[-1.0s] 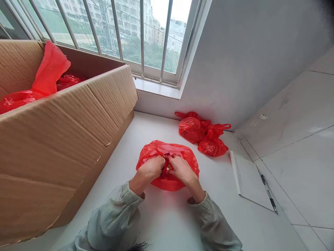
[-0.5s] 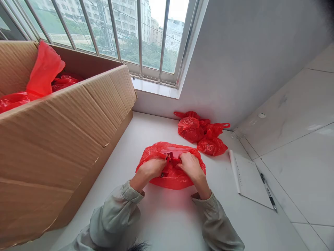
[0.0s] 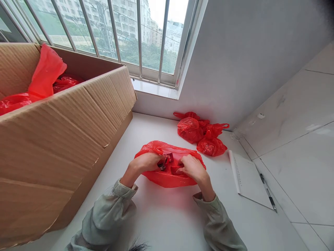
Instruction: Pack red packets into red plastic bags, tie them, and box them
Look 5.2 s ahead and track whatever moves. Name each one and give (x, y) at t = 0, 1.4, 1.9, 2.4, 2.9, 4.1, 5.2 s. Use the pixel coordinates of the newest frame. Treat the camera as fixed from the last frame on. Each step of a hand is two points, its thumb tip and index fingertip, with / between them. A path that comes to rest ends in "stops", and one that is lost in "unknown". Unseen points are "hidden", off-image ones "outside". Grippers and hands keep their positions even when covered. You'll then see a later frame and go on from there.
small dark red packet: hidden (164, 161) (164, 148) (169, 155) (169, 157) hidden hidden
small dark red packet: hidden hidden hidden hidden hidden (176, 165) (171, 155)
right hand: (181, 172)/(182, 174) (180, 171)/(178, 175) (176, 168)/(170, 173) (170, 161)/(168, 157) (173, 162)/(171, 160) (182, 167)/(176, 170) (175, 154)/(172, 151)

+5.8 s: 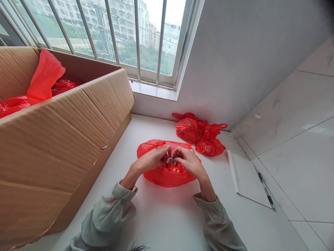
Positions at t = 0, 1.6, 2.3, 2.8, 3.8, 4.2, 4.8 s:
red plastic bag with packets: (169, 165) (177, 169) (179, 167) (172, 172) (182, 169) (180, 169) (179, 171)
left hand: (164, 164)/(168, 159) (172, 168)/(178, 167) (162, 162)/(168, 168) (146, 181)/(164, 170) (155, 146)/(153, 143) (143, 133)/(134, 137) (153, 161)/(153, 138)
right hand: (176, 160)/(173, 159) (198, 179)/(193, 165) (201, 161)/(194, 154) (205, 164)/(197, 159) (221, 152)/(215, 154) (232, 149)/(238, 156) (233, 145)/(238, 147)

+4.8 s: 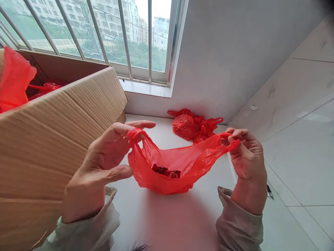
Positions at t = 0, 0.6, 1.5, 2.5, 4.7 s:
red plastic bag with packets: (172, 171) (176, 197) (167, 184) (170, 177) (170, 168)
left hand: (142, 164)/(142, 140) (202, 205)/(192, 189) (175, 177)/(169, 171) (165, 148)/(173, 153) unknown
right hand: (228, 139)/(232, 141) (187, 174)/(181, 174) (182, 175)/(180, 175) (174, 157)/(167, 151) (183, 143)/(185, 134)

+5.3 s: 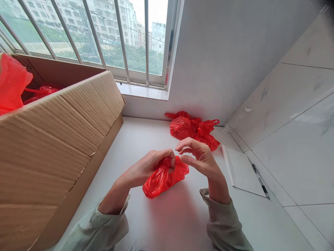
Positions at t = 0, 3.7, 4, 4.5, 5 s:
right hand: (179, 161)/(173, 155) outside outside (179, 120)/(174, 116) (180, 131)/(183, 122)

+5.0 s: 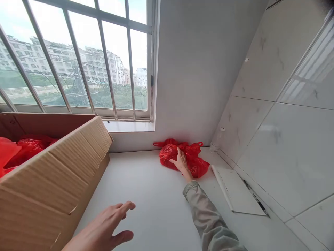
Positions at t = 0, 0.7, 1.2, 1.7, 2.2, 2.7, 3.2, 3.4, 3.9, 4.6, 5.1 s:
red plastic bag with packets: (169, 156) (163, 170) (154, 188) (148, 194) (149, 195) (151, 205) (151, 204) (154, 202) (152, 210) (160, 218) (159, 203)
right hand: (173, 160)/(174, 150) (173, 185)/(167, 183) (169, 183)/(166, 184) (161, 186)/(159, 184) (163, 186)/(162, 189) (169, 185)/(166, 182) (176, 174)/(176, 171) (186, 174)/(185, 165) (190, 171)/(187, 166) (171, 210)/(166, 211) (170, 214)/(166, 168)

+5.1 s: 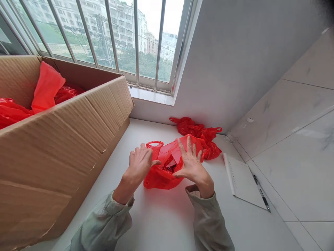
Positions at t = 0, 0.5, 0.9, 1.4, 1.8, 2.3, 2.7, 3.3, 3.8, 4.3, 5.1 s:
red plastic bag with packets: (168, 165) (168, 152) (175, 159) (164, 158) (162, 158) (165, 160) (170, 160) stops
left hand: (154, 157)/(149, 162) (135, 143)/(136, 145) (160, 159)/(172, 158) (143, 165)/(148, 161) (140, 166)/(145, 158) (146, 169)/(146, 160) (147, 168)/(152, 161) (142, 162)/(148, 161) (157, 155)/(158, 158) (172, 157)/(167, 162) (170, 156)/(168, 160)
right hand: (175, 175)/(178, 139) (173, 162)/(191, 129) (170, 174)/(173, 142) (170, 172)/(174, 155) (181, 164)/(188, 176) (176, 173)/(177, 175) (176, 163)/(174, 165) (173, 160)/(171, 156) (171, 156)/(174, 158) stops

